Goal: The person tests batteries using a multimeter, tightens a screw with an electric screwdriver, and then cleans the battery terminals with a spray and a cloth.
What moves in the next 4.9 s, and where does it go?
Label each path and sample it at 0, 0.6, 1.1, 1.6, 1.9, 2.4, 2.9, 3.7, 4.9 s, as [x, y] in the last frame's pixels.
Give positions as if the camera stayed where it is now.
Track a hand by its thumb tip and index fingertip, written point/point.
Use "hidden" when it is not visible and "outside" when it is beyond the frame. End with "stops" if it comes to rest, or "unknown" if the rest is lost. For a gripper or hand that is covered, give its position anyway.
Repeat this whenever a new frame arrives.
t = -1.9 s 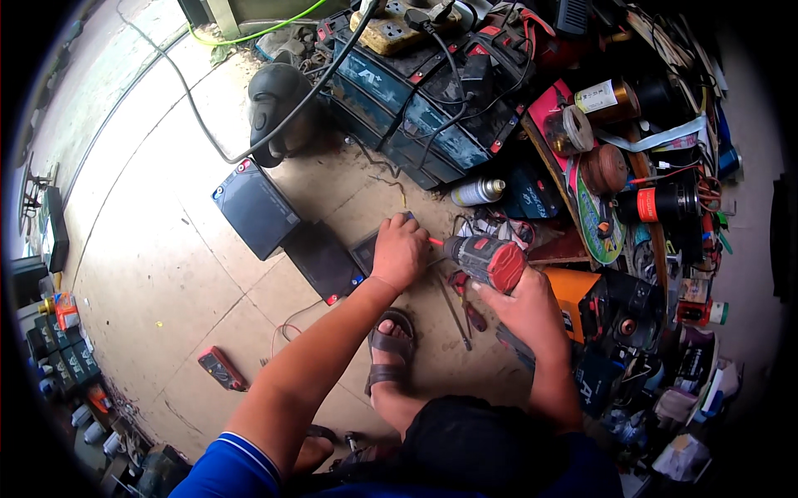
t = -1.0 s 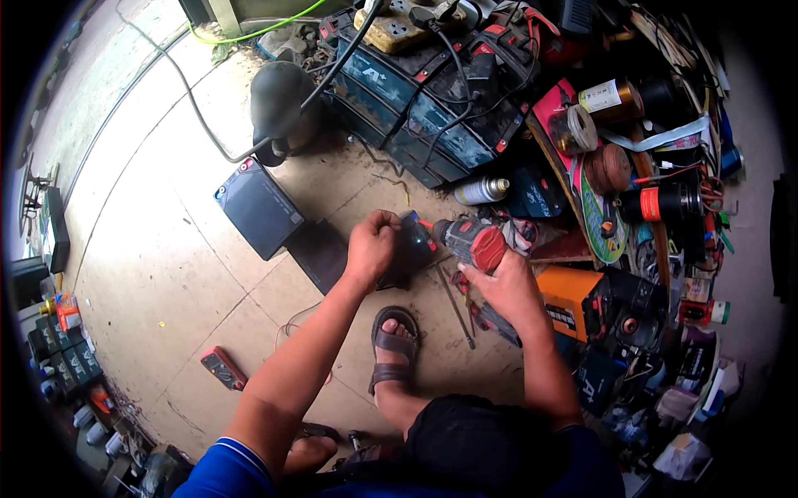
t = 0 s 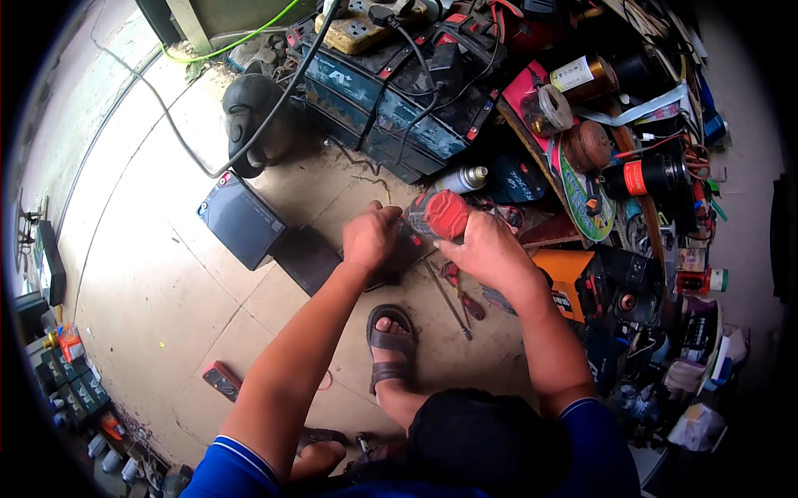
red and grey cordless screwdriver: [439, 215] [479, 226] [545, 276] [534, 284] [543, 301] [545, 300] [541, 313] hidden hidden
short red and black cable with connector: hidden hidden hidden [397, 353] [387, 432] outside outside outside outside
left hand: [397, 226]/[395, 216] [395, 225]/[395, 219] [390, 223]/[388, 215] [363, 326]/[358, 308] [343, 395]/[341, 380] [298, 480]/[304, 472] [260, 497]/[260, 489] outside [230, 475]/[206, 438]
right hand: [442, 244]/[450, 227] [444, 253]/[460, 238] [510, 278]/[520, 267] [500, 285]/[509, 276] [507, 293]/[521, 281] [505, 281]/[523, 273] [508, 288]/[533, 282] outside outside/[271, 495]

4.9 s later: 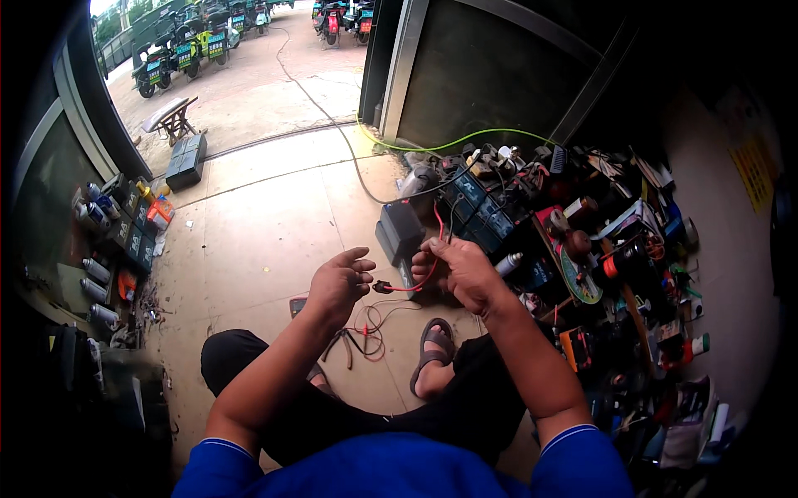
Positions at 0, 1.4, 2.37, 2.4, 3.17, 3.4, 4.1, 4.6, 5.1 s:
short red and black cable with connector: [426, 274] hidden [360, 254] [357, 251] [358, 257] [400, 271] [424, 273] hidden hidden
left hand: [360, 274]/[367, 252] [369, 285]/[380, 253] [346, 251]/[364, 257] [337, 247]/[358, 253] [341, 248]/[354, 250] [383, 265]/[387, 268] [383, 281]/[383, 272] [372, 288]/[376, 280] [433, 301]/[445, 288]
right hand: [434, 238]/[424, 247] [395, 302]/[396, 303] [382, 265]/[377, 263] [380, 263]/[374, 261] [387, 252]/[382, 252] [408, 257]/[403, 255] [427, 270]/[425, 263] [534, 252]/[525, 252] [431, 271]/[419, 278]

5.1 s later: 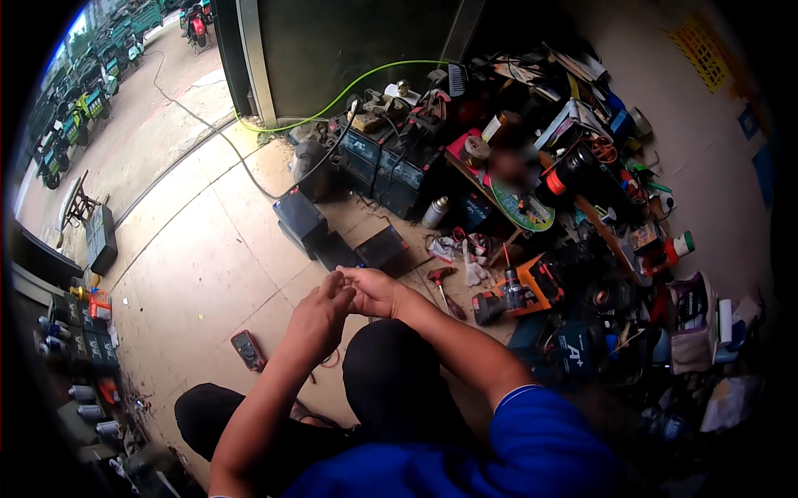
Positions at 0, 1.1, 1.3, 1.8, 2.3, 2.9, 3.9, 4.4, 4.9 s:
red and black multimeter: [248, 350] [248, 350] [248, 350] [248, 350] [248, 350] [248, 350] [248, 340] [257, 328] [259, 264]
red test probe with lead: [311, 346] [311, 346] [311, 346] [311, 346] [311, 346] [311, 346] [311, 346] [311, 346] [302, 373]
left hand: [344, 310]/[353, 290] [322, 371]/[320, 360] [312, 365]/[310, 357] [296, 382]/[289, 363] [291, 378]/[280, 360] [293, 373]/[293, 368] [261, 346]/[251, 351] [271, 338]/[251, 342] [295, 291]/[260, 262]
right hand: [339, 266]/[329, 279] [388, 305]/[389, 302] [423, 262]/[423, 258] [349, 226]/[355, 200] [391, 206]/[400, 194] [397, 207]/[400, 196] [303, 301]/[284, 269] [345, 248]/[342, 222] [270, 262]/[265, 253]

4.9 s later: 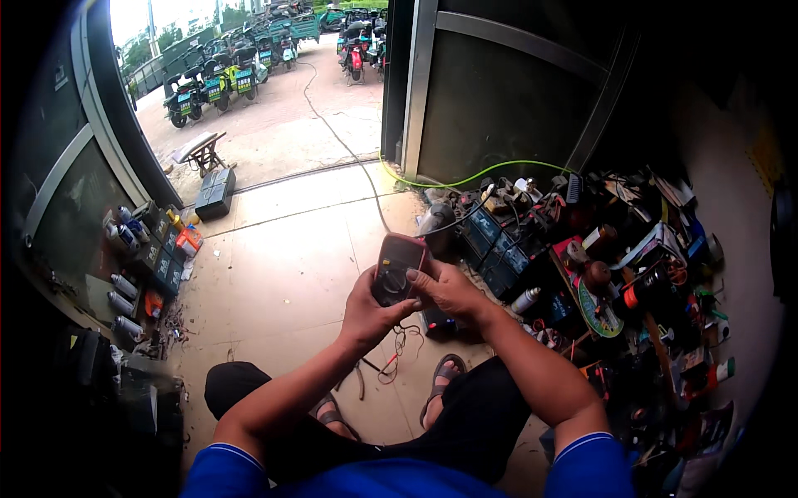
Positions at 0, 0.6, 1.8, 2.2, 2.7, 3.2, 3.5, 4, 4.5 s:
red and black multimeter: [398, 270] [381, 269] [370, 272] [375, 276] [319, 235] [153, 242] [156, 240] [178, 242] [373, 345]
red test probe with lead: [389, 364] [369, 373] [363, 362] [367, 363] [378, 365] [530, 276] [557, 274] [540, 282] [495, 310]
black test probe with lead: hidden hidden [348, 371] [353, 372] [453, 327] [518, 290] [551, 262] [537, 287] [501, 314]
left hand: [417, 300]/[394, 271] [369, 277]/[395, 269] [364, 289]/[377, 271] [370, 296]/[381, 276] [312, 258]/[329, 235] [148, 262]/[156, 240] [147, 262]/[157, 238] [165, 261]/[177, 240] [369, 351]/[374, 349]
right hand: [409, 272]/[401, 266] [394, 290]/[395, 272] [379, 294]/[381, 279] [381, 290]/[383, 283] [362, 342]/[362, 328] [515, 286]/[517, 289] [548, 274]/[554, 287] [542, 269]/[535, 277] [503, 304]/[497, 305]

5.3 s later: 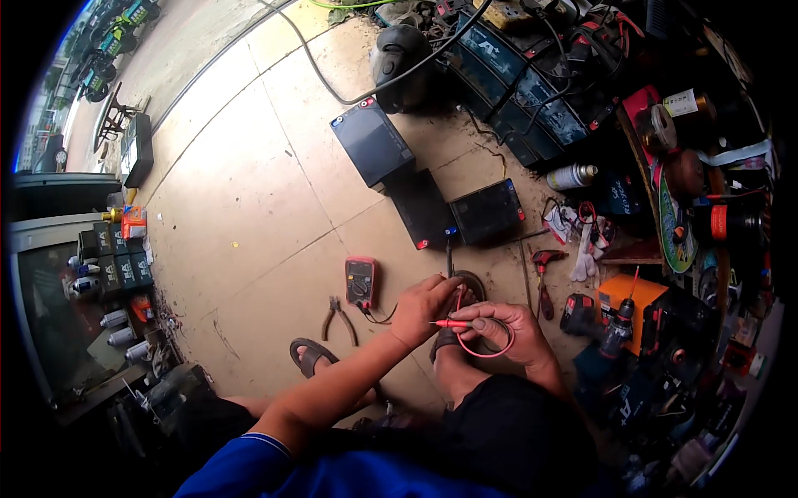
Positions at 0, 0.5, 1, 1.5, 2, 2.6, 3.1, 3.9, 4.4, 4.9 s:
red test probe with lead: [455, 324] [534, 234] [529, 225] [528, 224] [529, 222] [530, 221] [519, 226] [459, 243] stops
black test probe with lead: [450, 264] [436, 261] [486, 225] [510, 215] [513, 207] [514, 198] [497, 233] [425, 257] [424, 256] [441, 259]
left hand: [453, 295]/[459, 281] [422, 291]/[429, 280] [476, 252]/[483, 237] [504, 222]/[506, 209] [515, 223]/[515, 206] [518, 214]/[516, 199] [487, 262]/[496, 241] [424, 282]/[429, 263] [421, 283]/[426, 264] unknown
right hand: [475, 322]/[460, 314] [536, 250]/[540, 234] [531, 234]/[535, 222] [534, 233]/[533, 220] [534, 231]/[534, 222] [536, 232]/[537, 224] [525, 239]/[526, 228] [468, 255]/[466, 242] stops

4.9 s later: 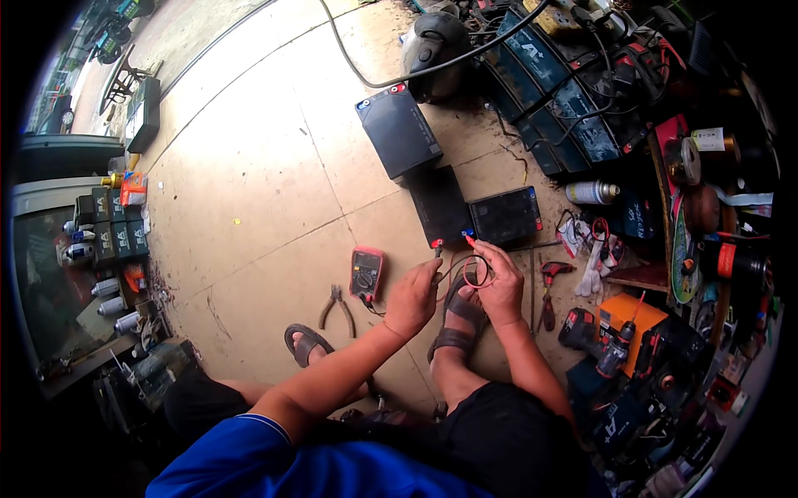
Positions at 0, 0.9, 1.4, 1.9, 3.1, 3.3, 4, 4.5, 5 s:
red and black multimeter: [367, 271] [367, 271] [370, 270] [392, 331] [226, 449] [241, 436] [182, 431] [175, 304] [194, 332]
red test probe with lead: [474, 244] [463, 274] [534, 304] [545, 301] hidden hidden hidden hidden hidden
black test probe with lead: [455, 261] [491, 271] [553, 304] [560, 293] hidden hidden hidden hidden hidden
right hand: [483, 258]/[481, 244] [459, 305]/[459, 277] [537, 303]/[541, 295] [535, 327]/[557, 292] [222, 490]/[221, 418] outside/[230, 412] [311, 432]/[327, 414] [316, 430]/[318, 402] [322, 423]/[329, 409]

